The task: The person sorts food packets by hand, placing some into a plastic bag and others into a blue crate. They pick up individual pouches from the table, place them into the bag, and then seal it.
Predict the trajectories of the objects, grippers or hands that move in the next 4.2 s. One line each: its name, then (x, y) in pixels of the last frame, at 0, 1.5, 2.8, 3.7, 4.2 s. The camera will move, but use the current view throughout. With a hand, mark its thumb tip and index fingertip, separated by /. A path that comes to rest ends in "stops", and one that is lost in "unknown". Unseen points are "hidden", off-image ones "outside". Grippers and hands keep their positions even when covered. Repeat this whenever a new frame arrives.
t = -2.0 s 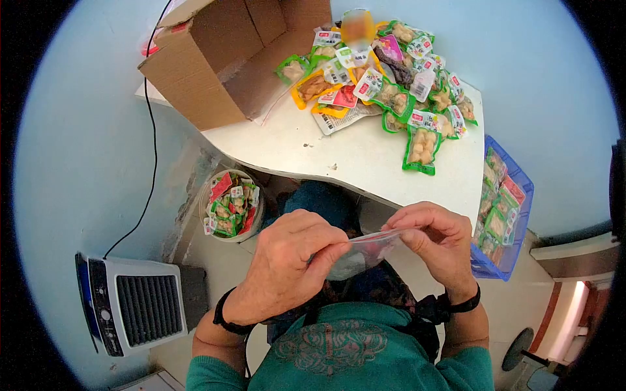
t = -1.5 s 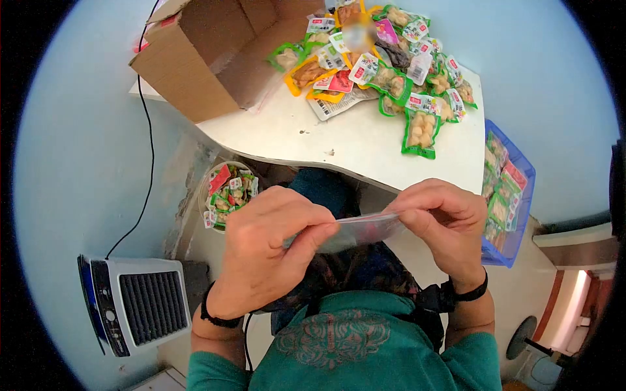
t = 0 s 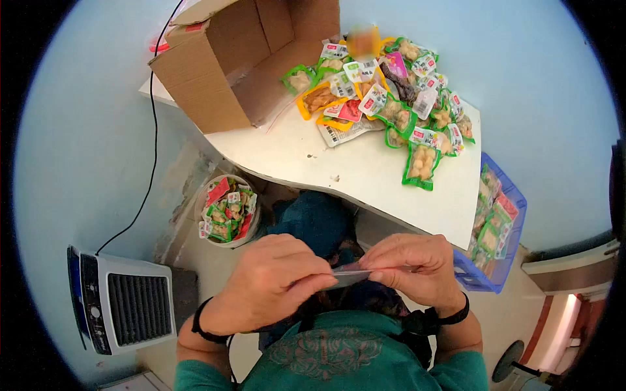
clear zip bag filled with snack packets: (350, 274) (367, 275) (354, 280) (489, 255) (509, 226)
left hand: (330, 281)/(326, 275) (335, 296)/(332, 290) (343, 263)/(342, 261) (374, 227)/(365, 245) (395, 173)/(385, 183)
right hand: (371, 278)/(369, 269) (386, 295)/(384, 257) (374, 305)/(373, 260) (502, 273)/(506, 253) (515, 235)/(513, 231)

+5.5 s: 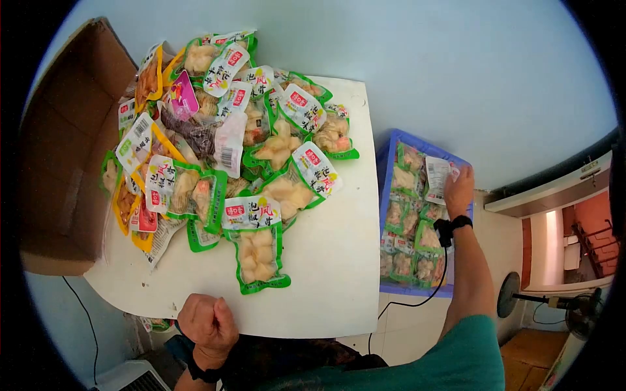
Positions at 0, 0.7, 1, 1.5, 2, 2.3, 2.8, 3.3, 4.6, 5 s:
clear zip bag filled with snack packets: (440, 184) (437, 174) (436, 184) (438, 199) stops
clear zip bag with red seal line: (96, 222) (96, 222) (96, 222) (96, 222) (96, 222) (89, 216) (119, 299) (142, 311) (122, 309) (123, 303)
green-edged packet of pale snacks: (255, 245) (255, 245) (255, 245) (255, 245) (255, 245) (255, 245) (255, 245) (255, 245) (255, 245) (265, 279)
left hand: (218, 298)/(218, 308) (223, 297)/(218, 311) (224, 296)/(215, 313) (211, 300)/(208, 309) (105, 264)/(94, 260) (110, 246)/(107, 239) (153, 349)/(152, 346) (173, 357)/(170, 352) (158, 349)/(148, 351) (163, 343)/(155, 348)
right hand: (448, 175)/(462, 163) (429, 184)/(438, 169) (451, 187)/(458, 174) (341, 325)/(297, 298) (130, 281)/(120, 287) (157, 289)/(149, 299) (163, 329)/(162, 313) (182, 332)/(182, 331) (262, 275)/(228, 253) (280, 293)/(274, 273)

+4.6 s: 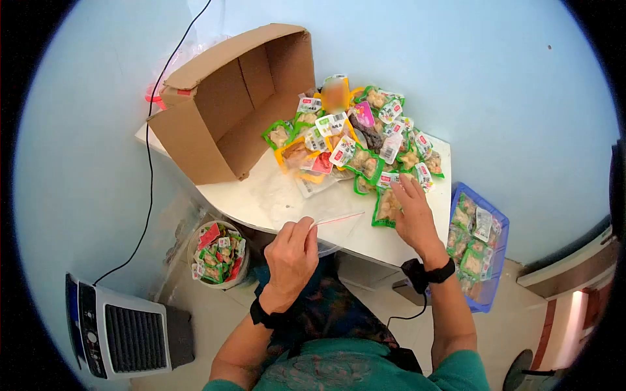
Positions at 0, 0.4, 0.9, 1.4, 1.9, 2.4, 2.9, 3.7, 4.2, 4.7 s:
clear zip bag with red seal line: (305, 191) (308, 187) (316, 193) (318, 193) (324, 197) (322, 202) (316, 199) (309, 188) stops
green-edged packet of pale snacks: (387, 202) (387, 221) (392, 224) (396, 232) (388, 235) (323, 217) (298, 210) (279, 202) stops
clear and white packet of dark meat: (376, 140) (376, 140) (376, 140) (376, 140) (376, 140) (376, 140) (376, 140) (376, 140) (376, 140) (393, 134)
left hand: (312, 229)/(311, 223) (321, 225)/(318, 222) (341, 229)/(338, 225) (344, 227)/(342, 227) (354, 229)/(350, 228) (360, 234)/(353, 234) (352, 231)/(345, 230) (336, 222)/(330, 221) (339, 228)/(333, 227) (341, 225)/(336, 226)
right hand: (399, 206)/(394, 183) (398, 227)/(400, 213) (397, 232)/(417, 215) (414, 226)/(417, 226) (406, 231)/(400, 223) (355, 228)/(346, 217) (336, 229)/(330, 220) (338, 218)/(328, 218) (397, 149)/(397, 153) (412, 131)/(412, 132)

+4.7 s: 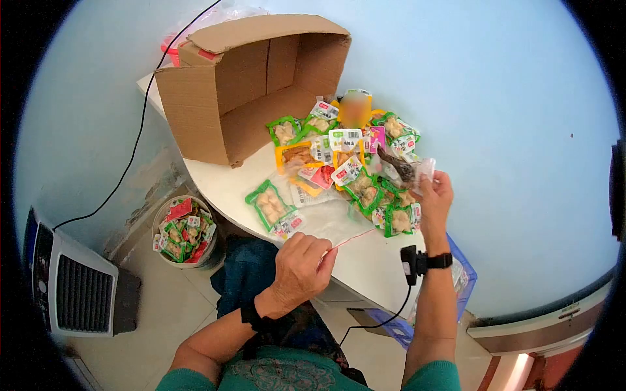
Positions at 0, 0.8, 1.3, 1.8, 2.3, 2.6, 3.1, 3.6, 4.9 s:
clear zip bag with red seal line: (311, 207) (316, 214) (318, 216) (319, 217) (316, 219) (317, 217) (314, 216) (308, 218) (265, 196)
green-edged packet of pale snacks: (274, 209) (280, 213) (281, 213) (281, 215) (279, 215) (279, 213) (276, 213) (273, 213) (237, 200)
clear and white packet of dark meat: (403, 170) (399, 267) (388, 269) (388, 269) (386, 267) (389, 281) (394, 295) (355, 254) (273, 193)
left hand: (331, 250)/(327, 251) (338, 249)/(333, 250) (338, 251)/(335, 251) (337, 252)/(333, 253) (336, 255)/(332, 254) (336, 253)/(333, 252) (336, 252)/(333, 251) (339, 254)/(340, 247) (303, 234)/(302, 224)
right hand: (423, 174)/(423, 174) (413, 242)/(413, 228) (370, 304)/(396, 279) (385, 308)/(390, 293) (385, 264)/(398, 228) (395, 273)/(410, 252) (421, 290)/(418, 282) (375, 273)/(374, 261) (300, 227)/(296, 225)

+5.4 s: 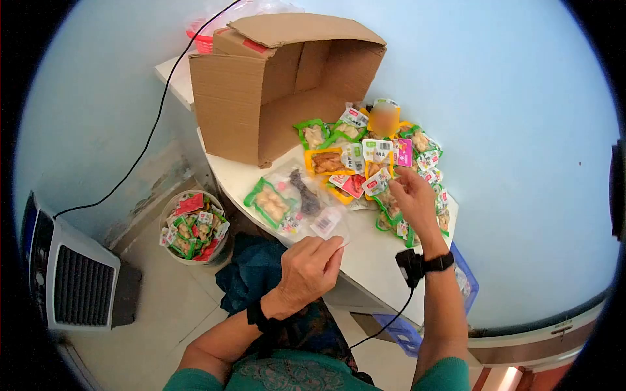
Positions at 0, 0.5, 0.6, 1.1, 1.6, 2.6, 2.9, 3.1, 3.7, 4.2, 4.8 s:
clear zip bag with red seal line: (301, 205) (299, 204) (298, 205) (298, 209) (324, 220) (307, 214) (305, 211) (301, 211) (295, 205) (294, 207) (295, 212)
green-edged packet of pale snacks: (273, 207) (271, 204) (271, 205) (271, 209) (291, 215) (280, 212) (274, 209) (268, 207) (263, 204) (260, 207) (262, 209)
clear and white packet of dark meat: (310, 201) (308, 200) (308, 200) (309, 202) (320, 207) (314, 205) (310, 201) (300, 187) (304, 206) (307, 221) (309, 223)
yellow-edged packet of brown snacks: (378, 159) (379, 161) (380, 165) (429, 209) (410, 264) (384, 273) (352, 247) (322, 226) (294, 193) (286, 191) (286, 193)
left hand: (337, 250)/(340, 241) (334, 255)/(336, 245) (335, 255)/(337, 245) (335, 254)/(338, 247) (338, 256)/(343, 247) (343, 256)/(348, 246) (341, 256)/(345, 246) (338, 255)/(340, 244) (331, 253)/(332, 242) (325, 252)/(328, 242) (321, 255)/(323, 247)
right hand: (391, 183)/(395, 173) (382, 162)/(385, 161) (388, 160)/(388, 162) (442, 192)/(438, 199) (423, 251)/(421, 258) (401, 285)/(400, 267) (369, 265)/(366, 247) (347, 249)/(342, 231) (311, 214)/(307, 212) (337, 236)/(330, 235) (364, 223)/(357, 197)

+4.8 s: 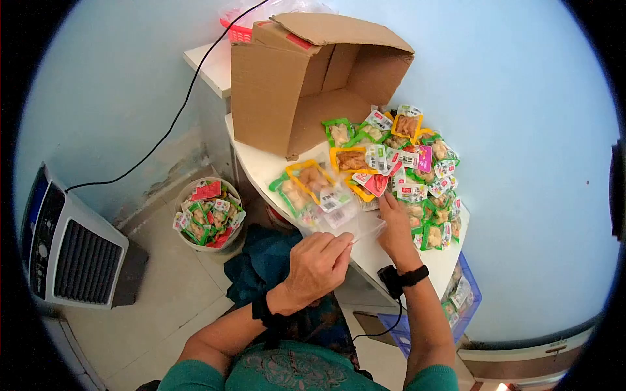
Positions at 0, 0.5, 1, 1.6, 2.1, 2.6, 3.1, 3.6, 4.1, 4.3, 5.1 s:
green-edged packet of pale snacks: (292, 197) (295, 197) (299, 197) (299, 198) (297, 197) (293, 194) (291, 194) (285, 190) (282, 190) (283, 190) (289, 193)
white and magenta snack pouch: (375, 204) (385, 199) (427, 198) (390, 275) (365, 269) (348, 240) (330, 224) (329, 216) (316, 193) (313, 191) (318, 188)
left hand: (346, 246)/(349, 238) (346, 243)/(350, 237) (353, 242)/(356, 234) (355, 243)/(358, 236) (356, 242)/(361, 231) (356, 245)/(363, 229) (353, 241)/(357, 232) (352, 246)/(357, 234) stops
right hand: (383, 222)/(378, 196) (393, 209)/(393, 202) (446, 199)/(442, 203) (414, 269)/(407, 265) (383, 264)/(375, 255) (374, 255)/(362, 231) (353, 264)/(346, 244) (347, 253)/(343, 236) (334, 216)/(328, 204) (323, 211)/(317, 208) (336, 217)/(326, 205)

